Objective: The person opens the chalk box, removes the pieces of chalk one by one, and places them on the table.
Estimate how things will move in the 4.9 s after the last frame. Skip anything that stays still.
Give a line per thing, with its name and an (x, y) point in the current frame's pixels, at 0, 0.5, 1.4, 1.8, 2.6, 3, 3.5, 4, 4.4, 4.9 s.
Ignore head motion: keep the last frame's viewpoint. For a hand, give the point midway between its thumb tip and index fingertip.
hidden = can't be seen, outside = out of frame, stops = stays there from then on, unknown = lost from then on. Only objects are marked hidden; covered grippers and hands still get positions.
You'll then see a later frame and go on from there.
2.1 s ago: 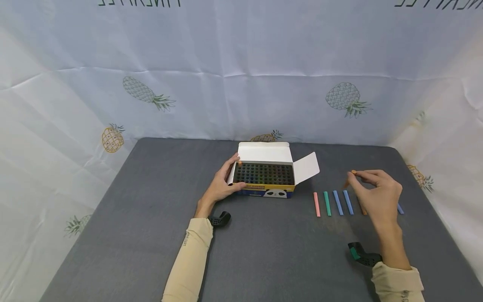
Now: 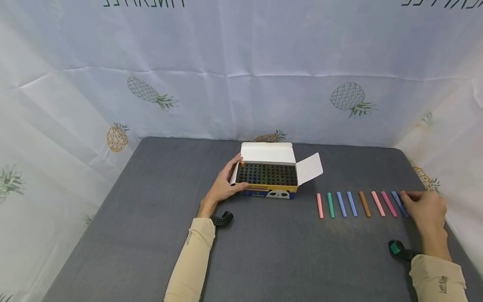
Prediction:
right hand: (410, 196) (410, 197) (397, 171) (372, 158) (319, 152) (293, 155) (265, 160) (245, 163) (241, 164) (241, 163)

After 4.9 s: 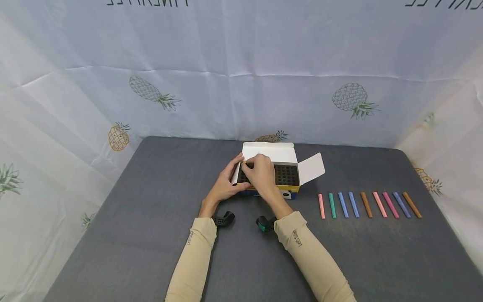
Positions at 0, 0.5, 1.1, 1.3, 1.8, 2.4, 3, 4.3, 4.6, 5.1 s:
orange-brown chalk stick: (244, 163) (245, 158) (245, 156) (245, 158) (255, 163) (280, 163) (310, 166) (392, 183) (412, 189) hidden
right hand: (243, 163) (242, 158) (244, 154) (244, 154) (253, 160) (281, 162) (315, 163) (400, 179) (423, 188) (441, 199)

